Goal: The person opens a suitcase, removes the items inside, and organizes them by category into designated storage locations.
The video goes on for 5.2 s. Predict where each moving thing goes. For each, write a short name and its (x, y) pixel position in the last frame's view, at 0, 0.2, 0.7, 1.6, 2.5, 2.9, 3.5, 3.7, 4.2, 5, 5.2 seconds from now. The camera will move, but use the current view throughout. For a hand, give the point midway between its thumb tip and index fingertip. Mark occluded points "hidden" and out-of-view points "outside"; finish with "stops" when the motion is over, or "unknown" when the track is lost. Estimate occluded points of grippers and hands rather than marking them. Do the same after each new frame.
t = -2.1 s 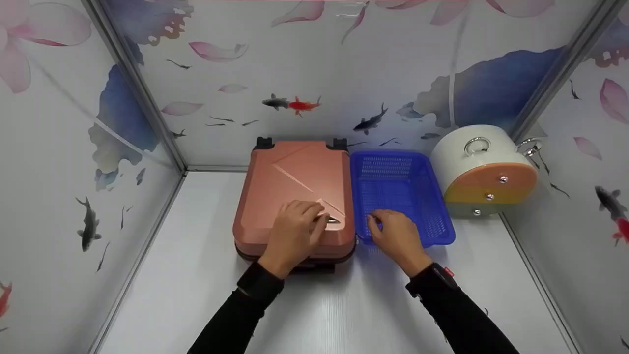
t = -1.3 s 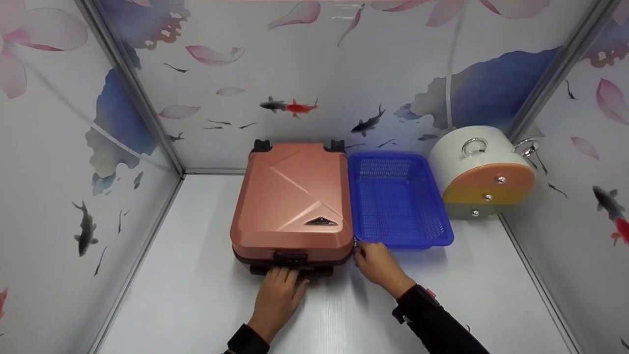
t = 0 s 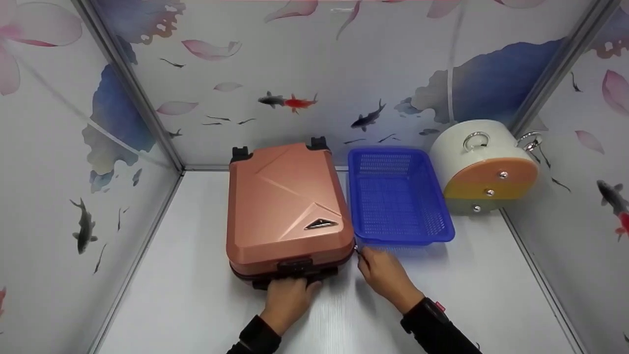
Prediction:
left hand: (315, 293) (314, 294) (314, 292) (316, 292) (324, 280) (318, 283) (289, 289) (268, 291) (236, 286) (239, 239) (260, 239)
right hand: (366, 261) (366, 268) (341, 286) (337, 250) (312, 239) stops

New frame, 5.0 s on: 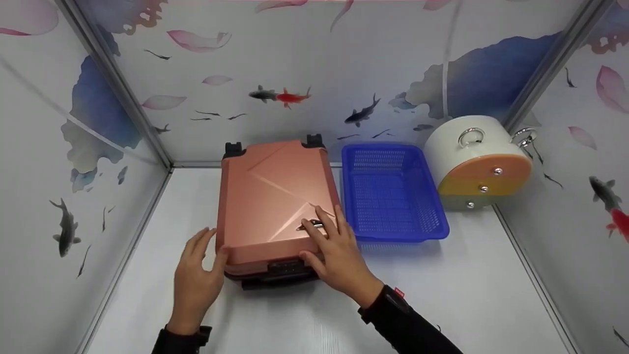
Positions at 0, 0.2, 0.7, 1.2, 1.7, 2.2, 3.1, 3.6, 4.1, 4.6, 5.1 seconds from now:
rose-gold hard-shell suitcase: (277, 207) (277, 208) (271, 211) (272, 211) (264, 210) (263, 208) (258, 205) stops
left hand: (230, 240) (253, 239) (260, 250) (258, 224) (264, 225) (228, 207) (245, 229) (283, 259) (316, 269) (293, 271) (204, 266)
right hand: (306, 237) (306, 235) (311, 230) (283, 246) (297, 226) (281, 245) (301, 217) stops

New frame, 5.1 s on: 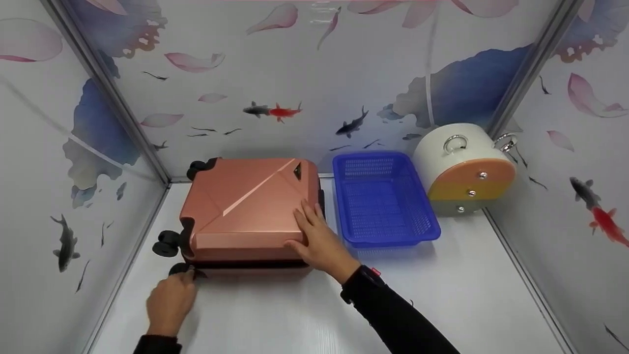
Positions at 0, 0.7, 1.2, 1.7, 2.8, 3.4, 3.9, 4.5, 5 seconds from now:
left hand: (201, 278) (202, 234) (209, 233) (203, 222) (206, 211) (215, 226) (205, 219) (218, 230) (218, 231)
right hand: (294, 226) (295, 226) (301, 216) (286, 232) (255, 253) (269, 237) (283, 231) (315, 232) (313, 269)

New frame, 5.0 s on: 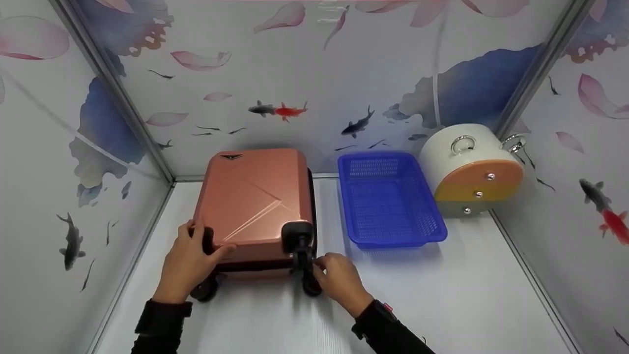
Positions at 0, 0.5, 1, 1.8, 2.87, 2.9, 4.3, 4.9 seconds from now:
left hand: (224, 230) (224, 232) (224, 232) (224, 232) (267, 282) (267, 283) (245, 279) (212, 279)
right hand: (319, 269) (317, 279) (287, 287) (263, 262) (283, 229) stops

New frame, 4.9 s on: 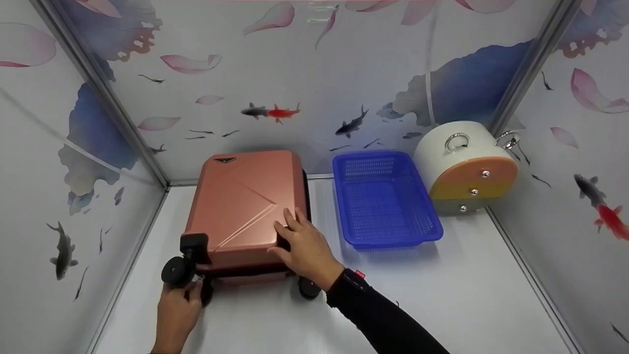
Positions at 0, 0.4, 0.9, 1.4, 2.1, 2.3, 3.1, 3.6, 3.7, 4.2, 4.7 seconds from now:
rose-gold hard-shell suitcase: (248, 213) (248, 213) (247, 213) (247, 213) (248, 212) (248, 212) (252, 212) (268, 207) (270, 205) stops
left hand: (207, 285) (198, 275) (193, 275) (187, 271) (240, 251) (244, 251) (229, 240) (247, 234) (250, 230) (267, 235) (276, 235)
right hand: (277, 235) (280, 235) (287, 232) (295, 228) (309, 227) (309, 228) (309, 228) (325, 222) (328, 219) (327, 214) (322, 206)

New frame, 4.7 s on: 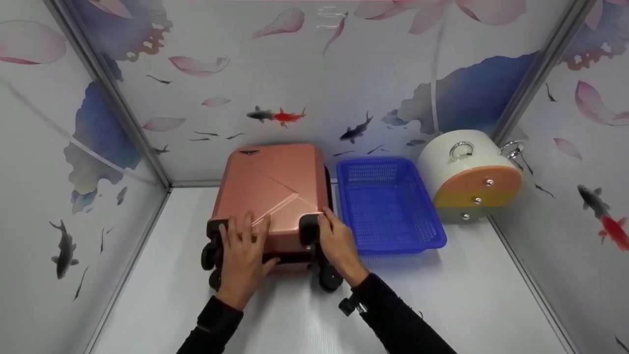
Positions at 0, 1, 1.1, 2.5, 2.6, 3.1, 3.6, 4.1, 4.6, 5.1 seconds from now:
rose-gold hard-shell suitcase: (271, 205) (270, 204) (267, 205) (237, 218) (237, 218) (237, 219) (235, 220) stops
blue plastic basket: (389, 205) (389, 205) (389, 205) (389, 205) (389, 205) (389, 205) (389, 205) (389, 208) (385, 212) (389, 220)
left hand: (279, 239) (227, 212) (219, 210) (191, 264) (193, 262) (258, 263) (264, 263) (304, 267) (302, 270) (299, 280)
right hand: (327, 211) (319, 259) (322, 260) (327, 265) (327, 264) (329, 264) (333, 259) (366, 251) (360, 258) (367, 269)

